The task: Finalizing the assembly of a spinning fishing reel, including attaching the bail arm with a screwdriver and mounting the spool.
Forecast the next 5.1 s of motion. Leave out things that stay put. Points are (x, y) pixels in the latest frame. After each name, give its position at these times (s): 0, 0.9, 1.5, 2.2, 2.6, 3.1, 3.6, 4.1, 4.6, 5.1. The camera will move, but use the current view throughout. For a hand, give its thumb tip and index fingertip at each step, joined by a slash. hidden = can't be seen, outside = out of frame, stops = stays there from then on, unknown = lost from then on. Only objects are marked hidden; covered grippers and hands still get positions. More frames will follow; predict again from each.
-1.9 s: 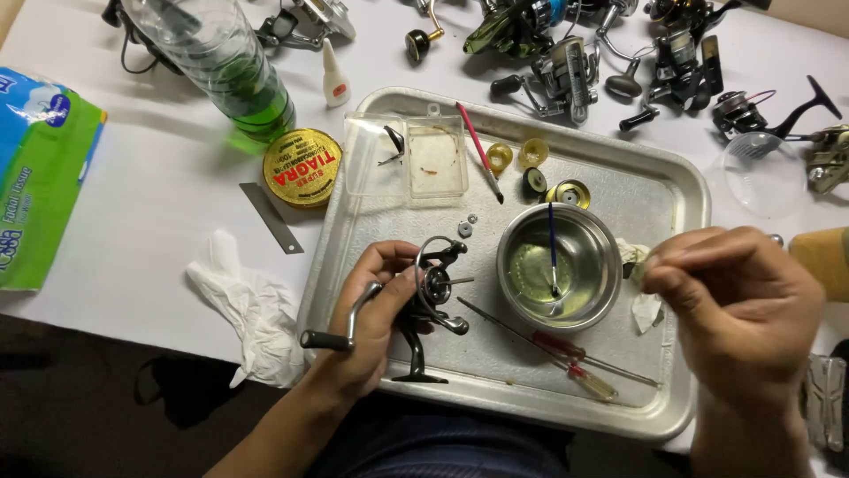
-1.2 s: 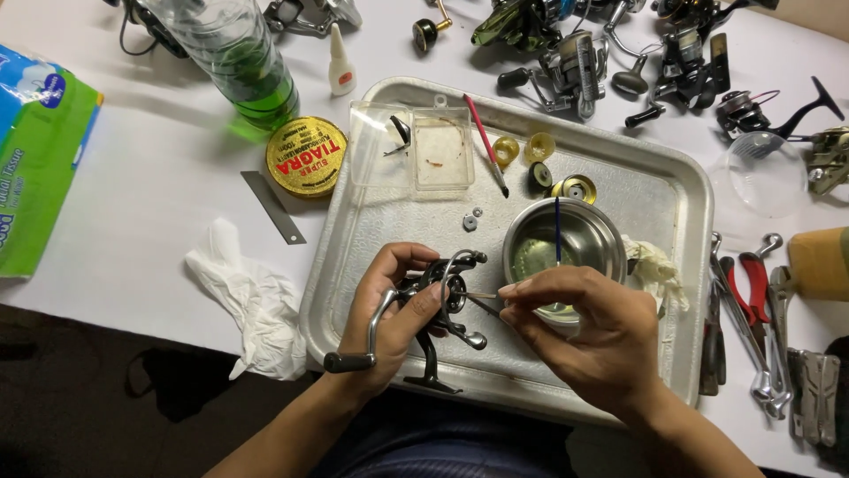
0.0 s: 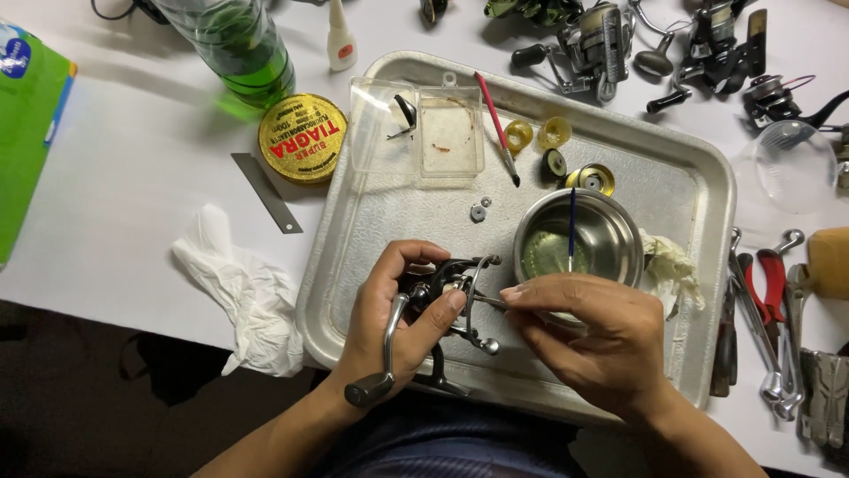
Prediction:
steel bowl with blue brush: (578, 243) (578, 243) (578, 243) (578, 243) (586, 261) (679, 244) (669, 211) stops
small stained crumpled tissue: (670, 270) (670, 270) (672, 285) (675, 352) (675, 352) (675, 352) (675, 352) (659, 351) (641, 342) (638, 316)
left hand: (460, 294)/(446, 262) (448, 284)/(435, 253) stops
right hand: (514, 313)/(512, 302) (704, 213)/(708, 200) (682, 260)/(673, 244) (684, 283)/(678, 269) (632, 261)/(628, 241) (730, 250)/(733, 237) (723, 218)/(724, 208) (657, 351)/(654, 321) (656, 338)/(644, 317) (646, 322)/(656, 313)

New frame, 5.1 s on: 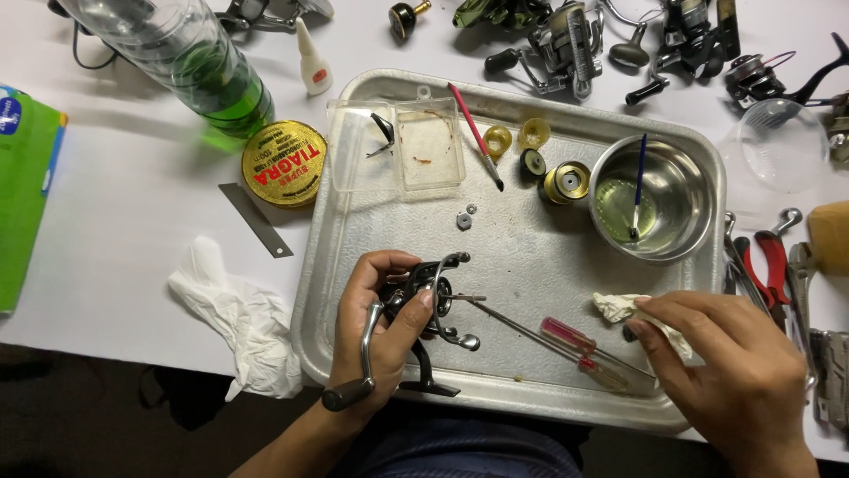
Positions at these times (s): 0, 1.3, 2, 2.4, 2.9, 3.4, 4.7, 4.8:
silver hex nut: (463, 222) hidden (480, 243) (546, 277) (525, 282) hidden (498, 269) (498, 269)
left hand: (430, 294)/(417, 266) (417, 296)/(404, 267) (416, 296)/(403, 266) (425, 295)/(411, 267) (425, 298)/(412, 267) (427, 299)/(411, 269) (437, 311)/(416, 274) (436, 312)/(416, 275)
right hand: (636, 316)/(645, 306) (466, 231)/(474, 217) (481, 247)/(496, 240) (543, 288)/(554, 282) (532, 295)/(524, 274) (527, 293)/(501, 279) (473, 319)/(476, 304) (471, 318)/(474, 304)

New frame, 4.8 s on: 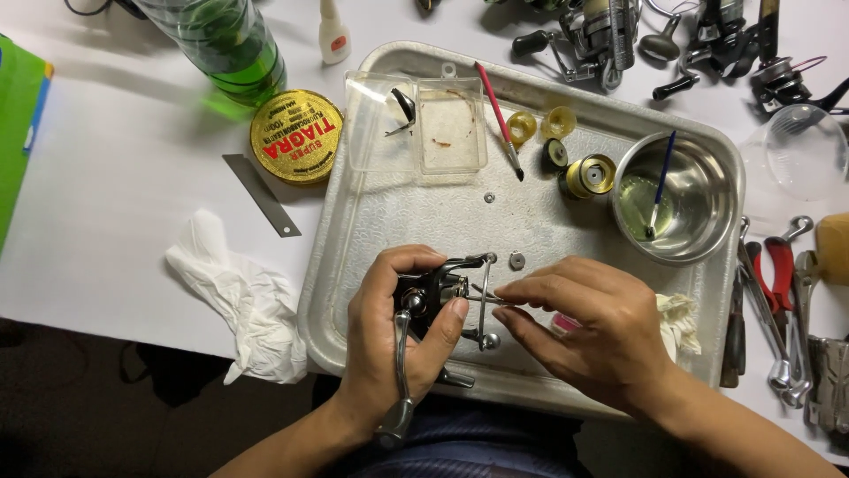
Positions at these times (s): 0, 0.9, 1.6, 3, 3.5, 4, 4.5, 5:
right hand: (494, 310)/(498, 295) (485, 308)/(489, 296) (510, 314)/(521, 306) (560, 281)/(570, 276) (542, 313)/(553, 302) (516, 318)/(524, 309) (514, 317)/(525, 308) (508, 318)/(520, 305)

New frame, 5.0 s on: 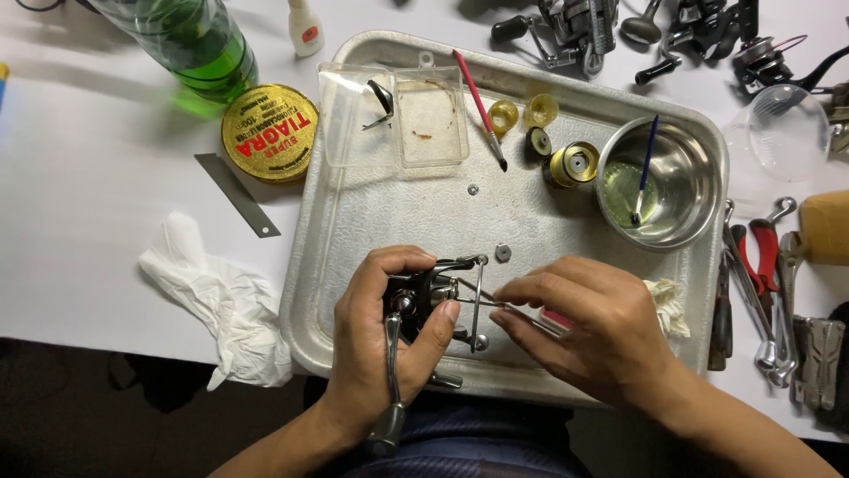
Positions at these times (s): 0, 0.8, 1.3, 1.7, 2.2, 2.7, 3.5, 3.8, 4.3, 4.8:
small metal washer: (472, 190) hidden hidden (549, 270) (504, 301) (503, 302) (499, 304) hidden hidden hidden
right hand: (491, 312)/(503, 298) (473, 183)/(470, 179) (494, 188)/(499, 190) (560, 276)/(551, 265) (515, 310)/(506, 299) (515, 308)/(503, 299) (496, 319)/(501, 300) (498, 318)/(503, 302) (495, 320)/(500, 296) (493, 315)/(493, 302)

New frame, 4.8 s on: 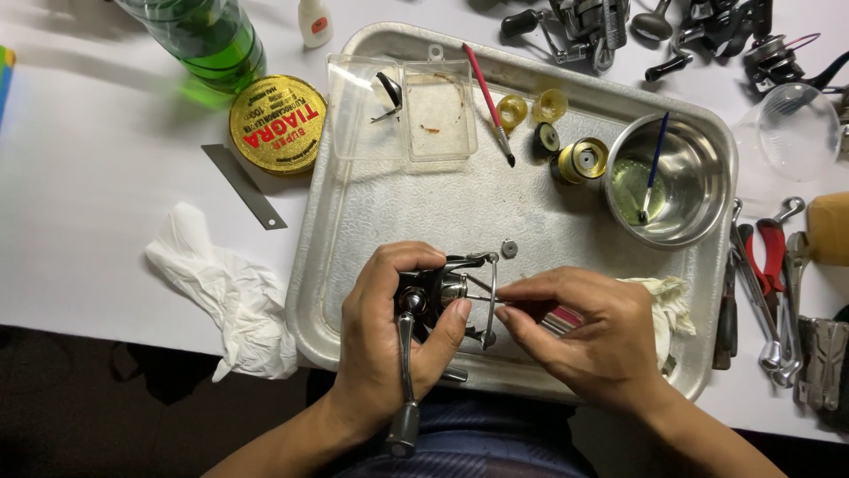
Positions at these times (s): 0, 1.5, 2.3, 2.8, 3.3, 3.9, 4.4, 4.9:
black spinning fishing reel: (427, 296) (428, 295) (438, 303) (452, 285) (474, 282) (413, 265) stops
left hand: (462, 301)/(439, 262) (459, 303)/(434, 264) (473, 311)/(451, 267) (484, 295)/(466, 249) (505, 289)/(488, 251) (439, 266)/(417, 231) (445, 272)/(424, 238) (445, 275)/(423, 240)
right hand: (499, 310)/(500, 297) (542, 332)/(563, 304) (519, 335)/(543, 327) (522, 325)/(558, 305) (517, 307)/(536, 302) (517, 214)/(521, 206) (534, 210)/(534, 217) (514, 220)/(529, 222)

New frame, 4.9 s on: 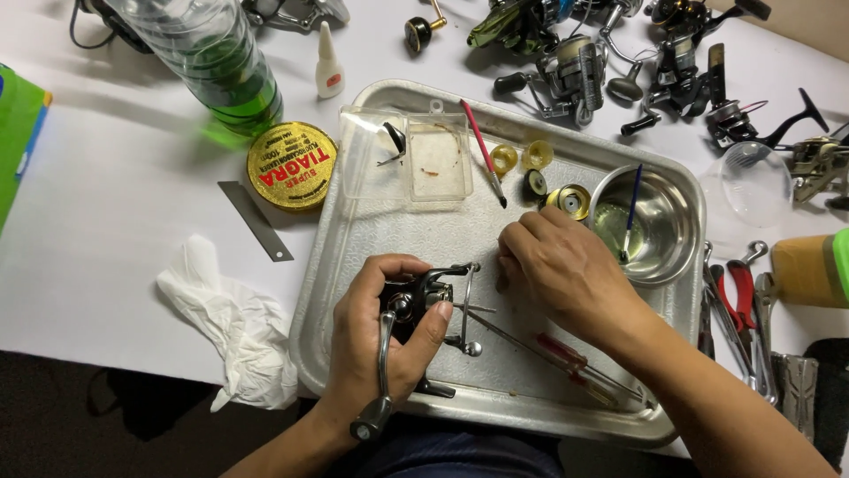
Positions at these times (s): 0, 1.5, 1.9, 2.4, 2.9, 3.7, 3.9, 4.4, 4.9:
silver hex nut: (503, 283) (503, 283) (503, 283) (503, 283) (503, 283) (503, 283) (503, 283) (522, 288) (524, 315)
right hand: (506, 256)/(520, 258) (510, 315)/(507, 305) (505, 317)/(494, 317) (485, 326)/(483, 318) (481, 318)/(486, 314) (525, 294)/(521, 277) (509, 292)/(502, 264) (525, 298)/(528, 282) (527, 328)/(522, 307)

